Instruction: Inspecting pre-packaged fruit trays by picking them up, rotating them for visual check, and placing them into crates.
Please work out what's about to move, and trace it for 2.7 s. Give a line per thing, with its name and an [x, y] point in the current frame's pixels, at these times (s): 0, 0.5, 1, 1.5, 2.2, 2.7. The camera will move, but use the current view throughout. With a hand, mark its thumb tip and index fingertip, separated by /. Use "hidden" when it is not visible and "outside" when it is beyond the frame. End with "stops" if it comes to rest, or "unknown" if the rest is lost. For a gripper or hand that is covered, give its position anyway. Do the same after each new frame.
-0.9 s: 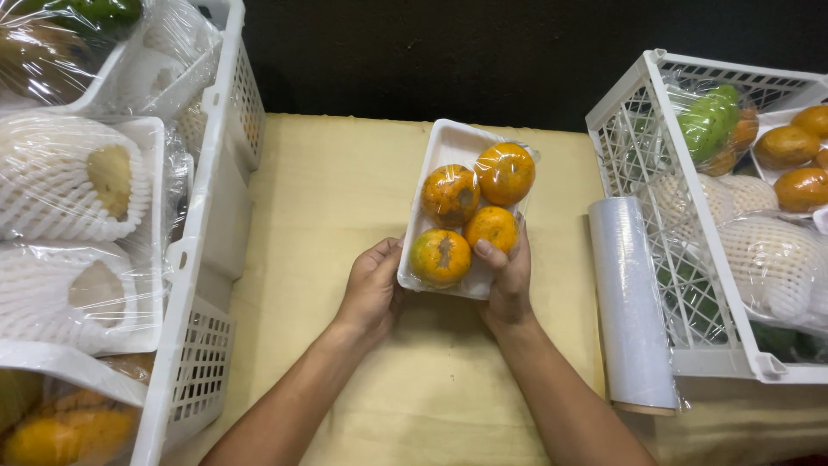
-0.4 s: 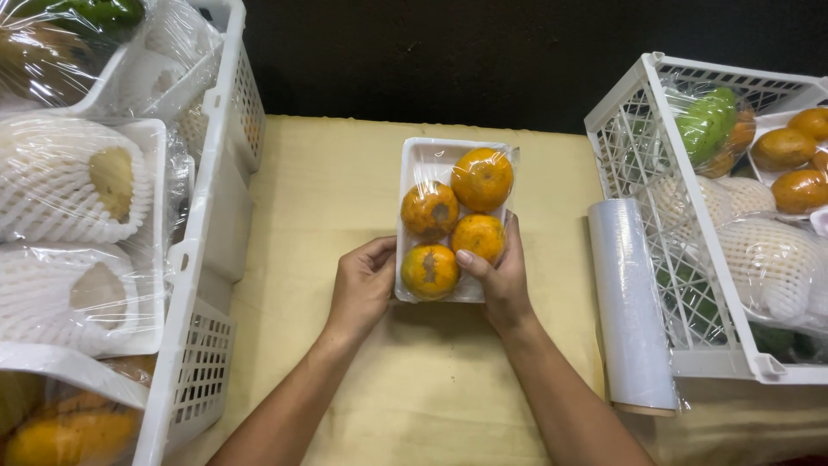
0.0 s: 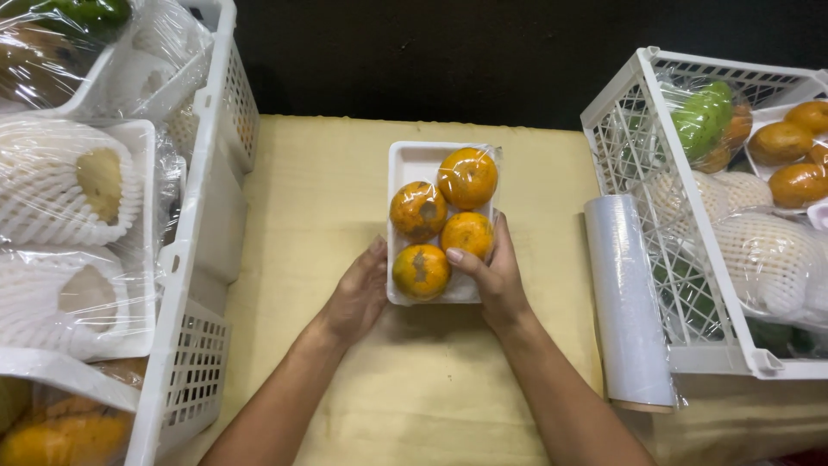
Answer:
white foam tray of four oranges in cling film: [442, 223] [406, 241] [428, 270] [435, 279] [429, 278] [421, 267]
left hand: [380, 232]/[437, 231] [396, 231]/[407, 220] [426, 270]/[437, 251] [433, 299]/[432, 269] [422, 277]/[425, 266] [397, 261]/[424, 243]
right hand: [447, 251]/[463, 218] [469, 251]/[429, 210] [509, 211]/[500, 225] [490, 222]/[476, 230] [452, 235]/[453, 224] [431, 260]/[425, 242]

